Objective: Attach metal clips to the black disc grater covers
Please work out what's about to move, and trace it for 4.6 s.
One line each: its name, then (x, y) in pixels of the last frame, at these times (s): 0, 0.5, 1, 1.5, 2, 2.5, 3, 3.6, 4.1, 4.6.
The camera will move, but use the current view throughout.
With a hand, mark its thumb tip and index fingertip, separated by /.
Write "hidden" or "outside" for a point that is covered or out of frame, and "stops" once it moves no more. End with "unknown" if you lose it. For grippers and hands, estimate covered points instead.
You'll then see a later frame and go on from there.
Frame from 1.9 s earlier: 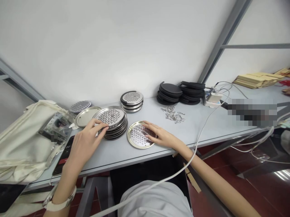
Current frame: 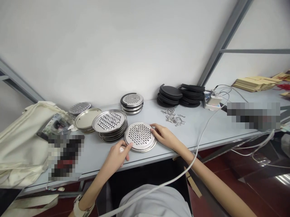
perforated silver metal disc: (140, 136) (143, 136) (143, 137) (143, 137) (144, 138) (145, 137) (145, 140) (144, 137) stops
left hand: (132, 143)/(129, 149) (138, 146)/(129, 153) (132, 139)/(129, 153) (134, 141)/(129, 152) (136, 141)/(127, 151) (135, 140)/(129, 149) (133, 136)/(130, 143) (133, 138)/(131, 138) (138, 152)/(130, 135) (138, 148)/(131, 134)
right hand: (152, 129)/(149, 127) (154, 128)/(153, 129) (153, 128)/(148, 125) (152, 127)/(148, 128) (146, 120)/(153, 130) (146, 119)/(154, 128) (140, 121)/(147, 129) (143, 118)/(147, 124) (148, 121)/(149, 126) (148, 121)/(148, 124)

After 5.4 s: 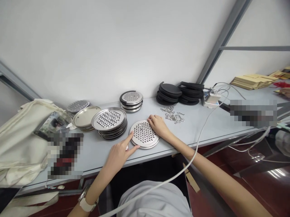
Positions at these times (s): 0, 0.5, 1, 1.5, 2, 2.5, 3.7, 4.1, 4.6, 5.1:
perforated silver metal disc: (144, 133) (144, 133) (144, 134) (142, 134) (144, 134) (152, 131) (153, 136) (163, 131) (154, 122) (158, 123)
black disc grater cover: (170, 89) (170, 89) (170, 89) (170, 89) (170, 89) (169, 88) (135, 125) (145, 137) (150, 143) (148, 141)
left hand: (137, 146)/(133, 132) (137, 146)/(134, 133) (138, 148)/(140, 136) (138, 147)/(139, 138) (139, 147)/(139, 139) (149, 143)/(149, 133) (137, 135)/(137, 142) (138, 135)/(139, 140) (141, 137)/(142, 142) (138, 134)/(138, 136)
right hand: (148, 119)/(149, 121) (148, 118)/(150, 124) (150, 118)/(150, 118) (135, 128)/(132, 121) (134, 133)/(129, 121) (171, 90)/(173, 85) (153, 135)/(150, 125) (163, 121)/(165, 120) (166, 122)/(163, 120) (165, 120)/(165, 115)

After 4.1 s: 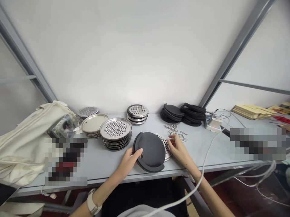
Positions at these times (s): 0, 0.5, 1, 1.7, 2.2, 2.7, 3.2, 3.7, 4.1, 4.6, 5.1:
perforated silver metal disc: (166, 148) (158, 138) (163, 139) (166, 141) (159, 146) (156, 147) (156, 147) (155, 147) (155, 146) (154, 146) (155, 152)
black disc grater cover: (149, 152) (154, 159) (152, 156) (151, 150) (148, 155) (147, 157) (146, 157) (146, 156) (145, 156) (145, 155) (166, 139)
left hand: (142, 148)/(142, 154) (145, 151)/(145, 157) (143, 147)/(142, 150) (142, 152)/(142, 142) (142, 152)/(144, 144) (143, 152)/(143, 140) (142, 151)/(139, 139) (148, 161)/(139, 140) (148, 161)/(139, 140) (146, 155)/(139, 142) (137, 146)/(140, 143)
right hand: (167, 138)/(168, 137) (170, 139)/(167, 137) (170, 137)/(169, 132) (175, 136)/(173, 131) (172, 159)/(167, 138) (165, 161)/(165, 143) (172, 155)/(168, 140) (170, 154)/(166, 144) (169, 155)/(165, 143) (159, 164)/(157, 142) (174, 144)/(172, 138)

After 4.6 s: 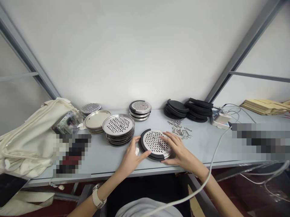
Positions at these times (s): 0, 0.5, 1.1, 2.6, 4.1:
perforated silver metal disc: (157, 143) (158, 149) (159, 156) stops
black disc grater cover: (148, 151) (169, 136) (159, 141) (158, 142) (161, 143)
small metal clip: hidden hidden hidden (177, 125) (169, 120)
left hand: (149, 151)/(141, 138) (139, 143)/(143, 139) (141, 144)/(144, 143) (146, 152)/(148, 144) (153, 138)/(161, 133)
right hand: (162, 161)/(160, 139) (178, 140)/(175, 135) (170, 139)/(172, 149) (176, 124)/(181, 127) (169, 117)/(171, 121)

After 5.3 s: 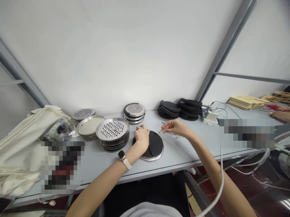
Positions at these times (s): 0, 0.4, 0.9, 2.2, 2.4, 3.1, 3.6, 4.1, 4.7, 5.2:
black disc grater cover: (150, 145) (150, 145) (150, 145) (148, 144) (148, 143) (144, 145) stops
small metal clip: (161, 131) (163, 136) (164, 135) (159, 133) (159, 133) (158, 137) stops
left hand: (149, 131)/(142, 128) (151, 146)/(151, 141) (154, 151)/(155, 151) (156, 138)/(153, 136) (156, 138)/(155, 133) (156, 141)/(156, 137) stops
right hand: (163, 132)/(162, 130) (164, 137)/(165, 136) (166, 136)/(167, 136) (160, 133)/(160, 139) (160, 134)/(160, 139) (159, 139)/(159, 144) stops

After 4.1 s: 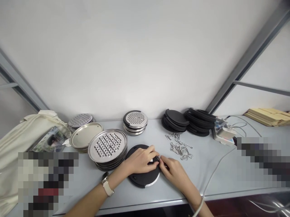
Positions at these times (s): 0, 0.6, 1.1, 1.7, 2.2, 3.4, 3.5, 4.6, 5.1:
right hand: (160, 161)/(160, 167) (161, 160)/(161, 168) (161, 161)/(161, 167) (161, 160)/(160, 166) (161, 161)/(161, 167) (160, 161)/(160, 166) (160, 160)/(160, 166) (160, 158)/(158, 162) (160, 159)/(157, 161)

